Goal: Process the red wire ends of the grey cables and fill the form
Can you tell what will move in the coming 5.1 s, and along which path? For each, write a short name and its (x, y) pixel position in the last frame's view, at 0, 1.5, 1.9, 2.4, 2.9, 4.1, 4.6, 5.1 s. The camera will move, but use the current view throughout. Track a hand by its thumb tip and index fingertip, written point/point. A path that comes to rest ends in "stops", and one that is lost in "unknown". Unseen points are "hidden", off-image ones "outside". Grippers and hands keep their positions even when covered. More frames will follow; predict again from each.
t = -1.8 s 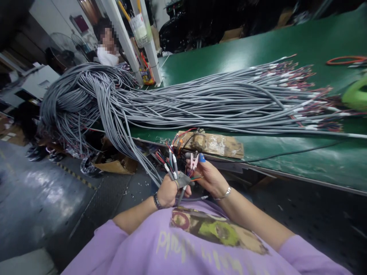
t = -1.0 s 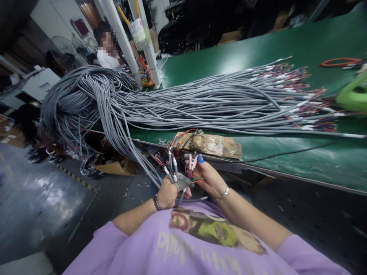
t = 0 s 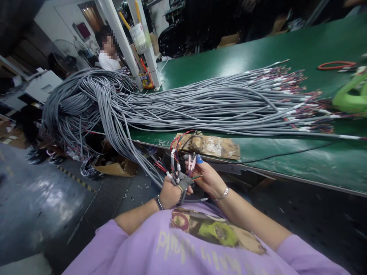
right hand: (195, 156)/(185, 161) (186, 179)/(191, 180) (193, 176)/(197, 181) (193, 152)/(188, 160) (194, 153)/(187, 160) unknown

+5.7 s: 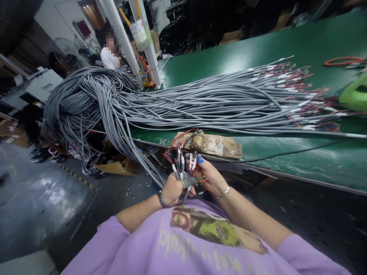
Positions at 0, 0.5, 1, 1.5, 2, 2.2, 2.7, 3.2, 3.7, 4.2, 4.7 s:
bunch of grey cables with stripped wire ends: (179, 169) (175, 171) (174, 170) (176, 171) (171, 174) (171, 173) (174, 172) (175, 173) (175, 172) (174, 174) (178, 177)
left hand: (199, 176)/(193, 185) (196, 179)/(190, 190) (194, 175)/(191, 185) (196, 176)/(192, 187) (191, 177)/(188, 187) (191, 175)/(188, 185) (193, 173)/(190, 184) (195, 176)/(192, 187) (195, 176)/(190, 186) (193, 177)/(189, 189) (198, 185)/(192, 198)
right hand: (195, 156)/(188, 158) (196, 153)/(189, 158) (195, 156)/(190, 158) (196, 156)/(190, 158) (197, 155)/(191, 158) (196, 156)/(192, 161) (197, 152)/(190, 158) (196, 153)/(190, 157) (195, 154)/(190, 158) (203, 154)/(189, 160) (186, 179)/(189, 184)

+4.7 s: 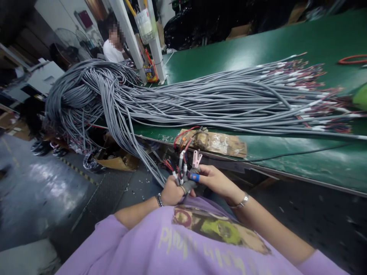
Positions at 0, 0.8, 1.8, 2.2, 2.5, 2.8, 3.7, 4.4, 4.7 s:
bunch of grey cables with stripped wire ends: (180, 173) (184, 174) (170, 169) (171, 170) (172, 170) (174, 171) (173, 171) (178, 165) (178, 166)
left hand: (200, 182)/(193, 195) (201, 187)/(197, 195) (186, 171)/(189, 180) (189, 173)/(190, 183) (189, 174)/(190, 184) (192, 177)/(192, 188) (191, 174)/(190, 185) (198, 174)/(198, 182) (198, 174)/(197, 183)
right hand: (189, 176)/(190, 181) (186, 178)/(191, 180) (191, 174)/(197, 178) (190, 176)/(190, 175) (191, 177)/(195, 180) (187, 174)/(188, 176) (190, 172)/(191, 174) (202, 154)/(198, 166) (199, 151)/(192, 159)

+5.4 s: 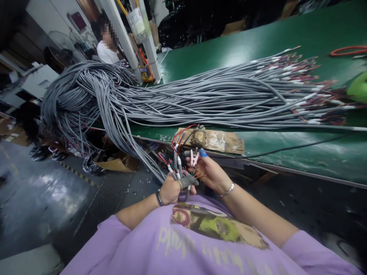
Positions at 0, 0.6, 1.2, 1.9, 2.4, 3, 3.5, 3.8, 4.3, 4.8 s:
left hand: (197, 176)/(196, 185) (198, 176)/(196, 185) (194, 172)/(194, 182) (193, 175)/(194, 186) (192, 170)/(194, 181) (194, 172)/(194, 184) (196, 180)/(193, 194) (198, 184)/(194, 197) (193, 178)/(193, 189) (194, 174)/(192, 186)
right hand: (195, 148)/(189, 155) (200, 147)/(190, 156) (195, 151)/(191, 155) (199, 149)/(189, 155) (197, 153)/(191, 157) (196, 152)/(190, 157) (192, 177)/(192, 180) (189, 181)/(189, 181) (191, 174)/(192, 178) (201, 159)/(198, 168)

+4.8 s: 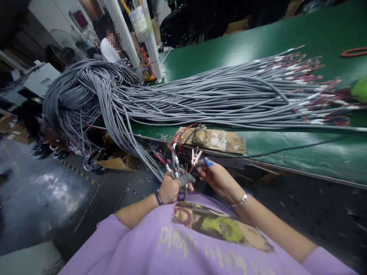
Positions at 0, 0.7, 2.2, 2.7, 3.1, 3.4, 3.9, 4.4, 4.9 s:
left hand: (195, 173)/(193, 185) (200, 171)/(196, 180) (195, 171)/(193, 182) (195, 172)/(193, 183) (198, 173)/(193, 184) (194, 171)/(193, 180) (191, 169)/(191, 180) (196, 166)/(193, 179) (195, 170)/(195, 181)
right hand: (202, 159)/(198, 167) (198, 150)/(191, 154) (195, 149)/(190, 152) (189, 170)/(188, 171) (189, 171)/(194, 174) (192, 169)/(195, 175) (197, 164)/(197, 171) (198, 149)/(190, 155) (201, 149)/(192, 155)

